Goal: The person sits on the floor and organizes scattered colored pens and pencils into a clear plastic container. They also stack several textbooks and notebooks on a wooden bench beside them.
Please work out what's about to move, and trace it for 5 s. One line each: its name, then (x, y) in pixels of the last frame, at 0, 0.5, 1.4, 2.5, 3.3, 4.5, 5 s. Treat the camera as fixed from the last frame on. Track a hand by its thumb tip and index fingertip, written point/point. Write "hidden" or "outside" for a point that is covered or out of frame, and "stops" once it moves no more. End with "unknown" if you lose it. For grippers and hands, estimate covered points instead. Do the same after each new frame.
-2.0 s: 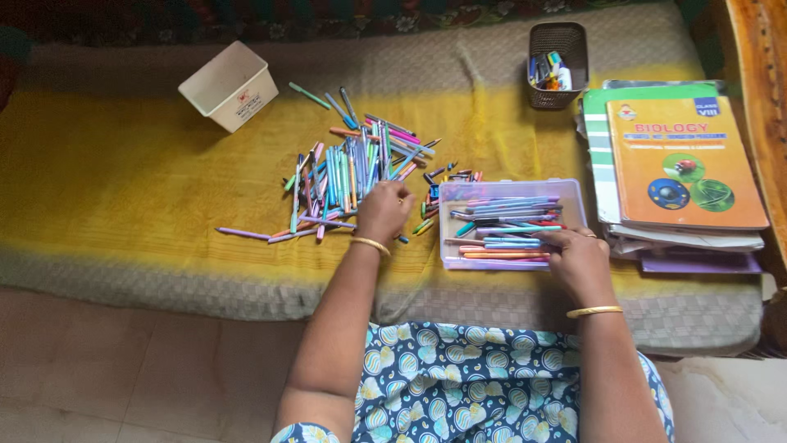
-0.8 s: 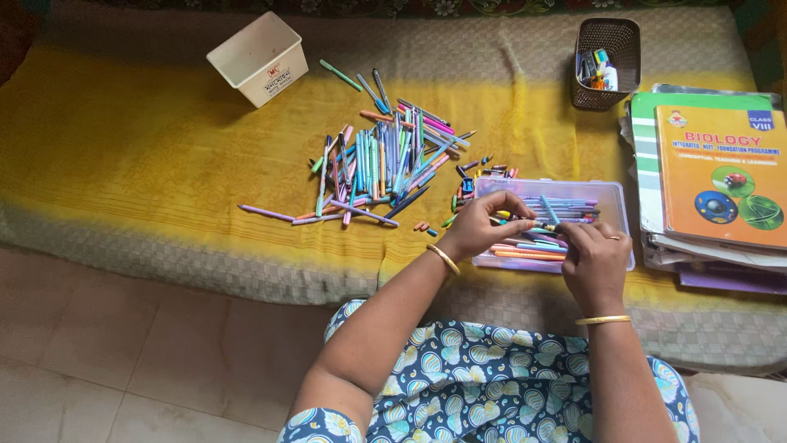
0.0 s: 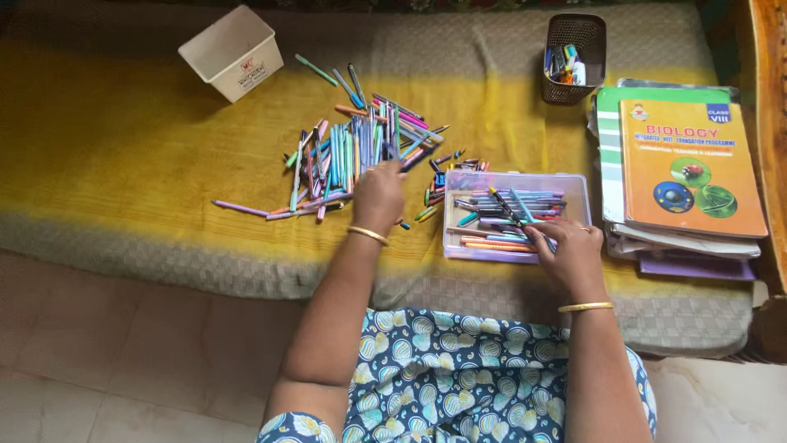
light blue pen: (523, 208) (518, 208) (524, 213) (539, 231) hidden hidden hidden
black and yellow patterned pen: (508, 210) (507, 210) (509, 215) (529, 235) (529, 235) (529, 235) hidden
dark blue pen: (417, 159) hidden hidden (513, 242) hidden hidden hidden
left hand: (395, 172)/(397, 172) (470, 202)/(469, 195) (484, 214)/(491, 212) (496, 217)/(515, 207) (539, 258)/(524, 216) (395, 170)/(393, 163) (498, 218)/(499, 223)
right hand: (529, 230)/(532, 228) (520, 234)/(524, 228) (513, 230)/(524, 211) (577, 218)/(577, 214) (578, 226)/(580, 231) (586, 223)/(590, 220) (586, 227)/(593, 221)

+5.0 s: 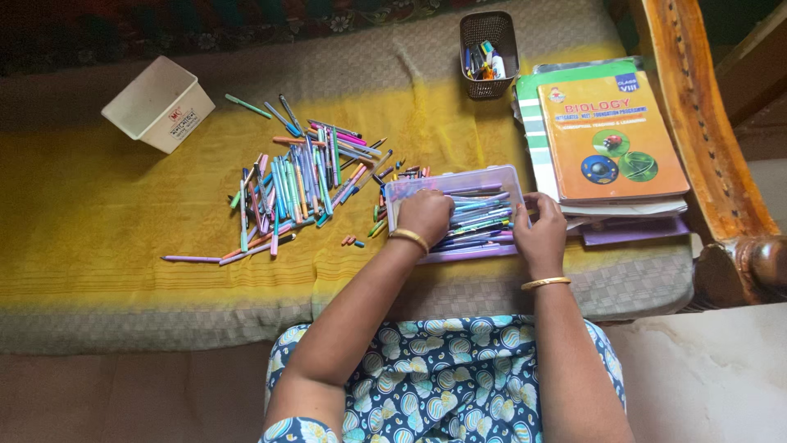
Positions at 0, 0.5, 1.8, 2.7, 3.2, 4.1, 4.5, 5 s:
green pen: hidden hidden hidden (357, 157) (357, 157) (389, 141) (463, 204) (450, 215)
left hand: (443, 210)/(444, 215) (474, 231)/(464, 208) (429, 200)/(426, 196) (349, 186)/(339, 188) (453, 207)/(454, 205) (368, 160)/(366, 153) (447, 207)/(453, 202) (359, 185)/(355, 179)
right hand: (521, 205)/(527, 198) (516, 202)/(525, 197) (484, 210)/(489, 190) (474, 226)/(477, 212) (470, 213)/(474, 195) (495, 204)/(495, 187) (487, 211)/(483, 202) (478, 223)/(492, 234)

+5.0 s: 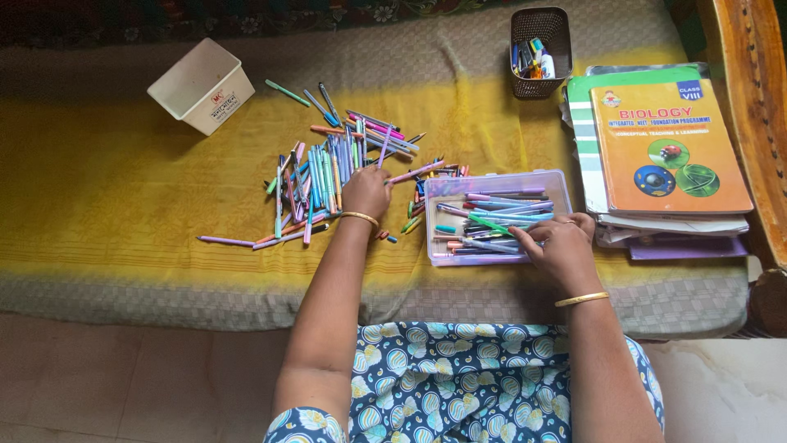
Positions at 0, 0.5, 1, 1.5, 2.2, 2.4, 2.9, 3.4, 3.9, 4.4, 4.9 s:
green pen: (489, 224) (519, 238) (519, 238) (519, 238) (519, 238) hidden hidden hidden hidden hidden hidden
pink pen: (414, 172) (487, 167) hidden hidden hidden hidden hidden hidden hidden hidden hidden
teal pen: hidden hidden hidden hidden (375, 157) (502, 215) hidden hidden hidden hidden hidden
sky blue pen: (364, 198) (364, 198) (364, 198) (364, 198) (364, 198) (364, 198) (364, 198) (364, 198) (437, 152) (490, 218) hidden
left hand: (392, 183)/(389, 178) (437, 192)/(436, 187) (531, 256)/(536, 212) (473, 192)/(476, 169) (356, 174)/(351, 170) (475, 216)/(472, 213) (406, 179)/(405, 177) (362, 197)/(354, 194) (413, 179)/(403, 175) (478, 221)/(473, 219) (382, 173)/(384, 166)
right hand: (515, 232)/(528, 244) (537, 212)/(542, 201) (558, 214)/(560, 208) (544, 215)/(548, 209) (564, 216)/(580, 204) (553, 210)/(571, 197) (497, 250)/(502, 221) (496, 252)/(503, 220) (491, 248)/(499, 220) (502, 225)/(506, 213) (493, 239)/(509, 214)

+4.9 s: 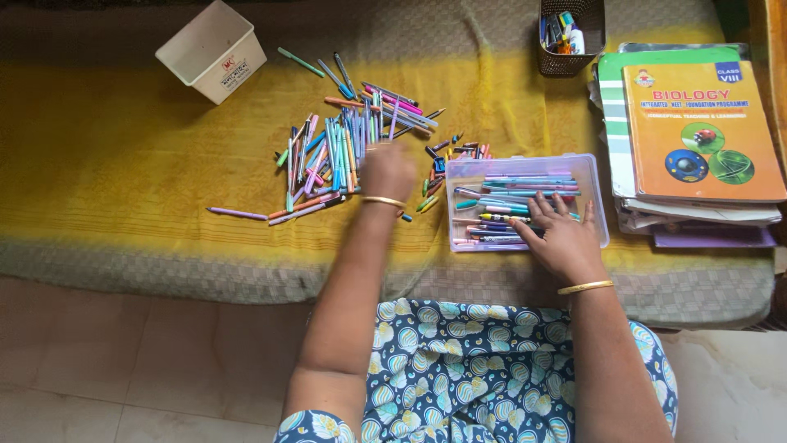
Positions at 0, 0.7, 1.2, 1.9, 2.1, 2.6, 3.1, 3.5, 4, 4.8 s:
bright blue pen: hidden hidden (495, 188) (495, 215) (493, 216) (505, 203) (510, 200) (510, 200) hidden hidden
mint green pens: hidden hidden hidden hidden hidden (335, 155) (500, 211) (546, 202) (544, 198) (541, 193)
left hand: (403, 155)/(405, 147) (343, 186)/(331, 176) (466, 197)/(481, 187) (344, 184)/(334, 182) (351, 192)/(331, 188) (345, 169)/(336, 174) (454, 210)/(460, 208) (510, 194)/(512, 193) (557, 236)/(561, 189) (476, 164)/(482, 162)
right hand: (515, 225)/(532, 200) (513, 232)/(521, 207) (511, 218)/(523, 187) (534, 227)/(523, 213) (523, 223)/(525, 214) (526, 206)/(526, 201) (507, 225)/(509, 216) (616, 196)/(621, 198) (598, 199)/(599, 210) (601, 198)/(604, 211)

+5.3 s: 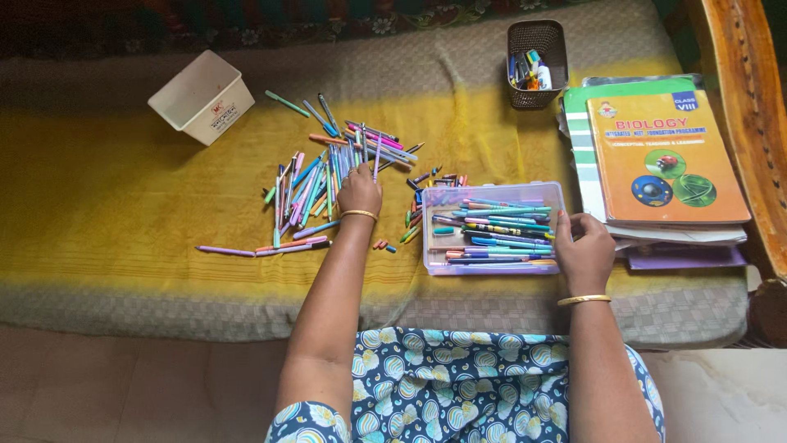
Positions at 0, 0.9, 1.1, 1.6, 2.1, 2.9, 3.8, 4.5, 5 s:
gray pen: hidden hidden (369, 154) (454, 172) hidden hidden hidden hidden hidden
left hand: (376, 180)/(366, 177) (409, 172)/(407, 166) (376, 185)/(373, 185) (432, 193)/(421, 199) (429, 173)/(423, 173) (358, 186)/(356, 189) (495, 234)/(496, 231) (536, 259)/(518, 209) (390, 190)/(391, 181)
right hand: (561, 212)/(568, 224) (533, 243)/(559, 213) (531, 240)/(555, 209) (537, 232)/(559, 212) (541, 231)/(560, 211) (524, 278)/(543, 202) (530, 273)/(550, 208) (533, 269)/(554, 206) (532, 269)/(558, 207)

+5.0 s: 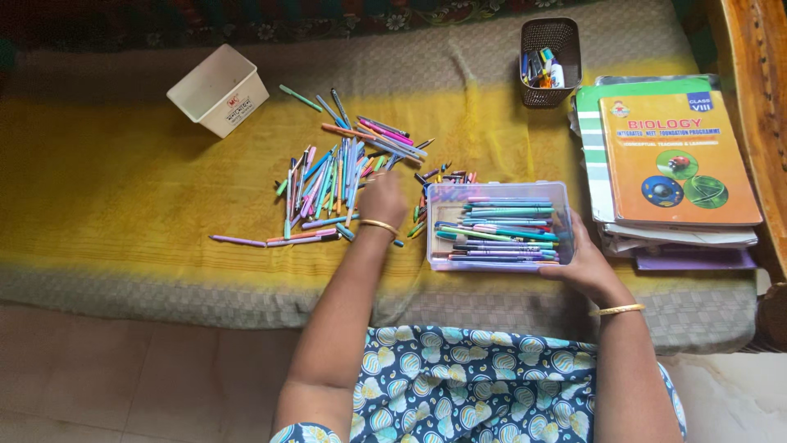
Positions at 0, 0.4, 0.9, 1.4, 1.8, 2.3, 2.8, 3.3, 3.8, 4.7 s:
mint and orange pen: hidden (371, 169) (371, 169) (374, 170) (392, 170) (504, 228) (479, 232) hidden hidden hidden
pale blue pen: hidden hidden hidden hidden hidden hidden hidden hidden (353, 168) (503, 223)
left hand: (399, 187)/(399, 178) (374, 185)/(371, 181) (482, 239)/(481, 240) (365, 188)/(362, 185) (403, 167)/(400, 165) (502, 230)/(505, 223) (362, 197)/(352, 190) (464, 216)/(466, 214) (356, 197)/(350, 193) (486, 226)/(478, 213)
right hand: (540, 271)/(567, 209) (539, 271)/(566, 208) (543, 270)/(569, 207) (539, 268)/(562, 207) (538, 269)/(566, 208) (514, 272)/(520, 217) (529, 273)/(512, 237) (530, 274)/(509, 237) (530, 277)/(514, 221) (539, 270)/(559, 208)

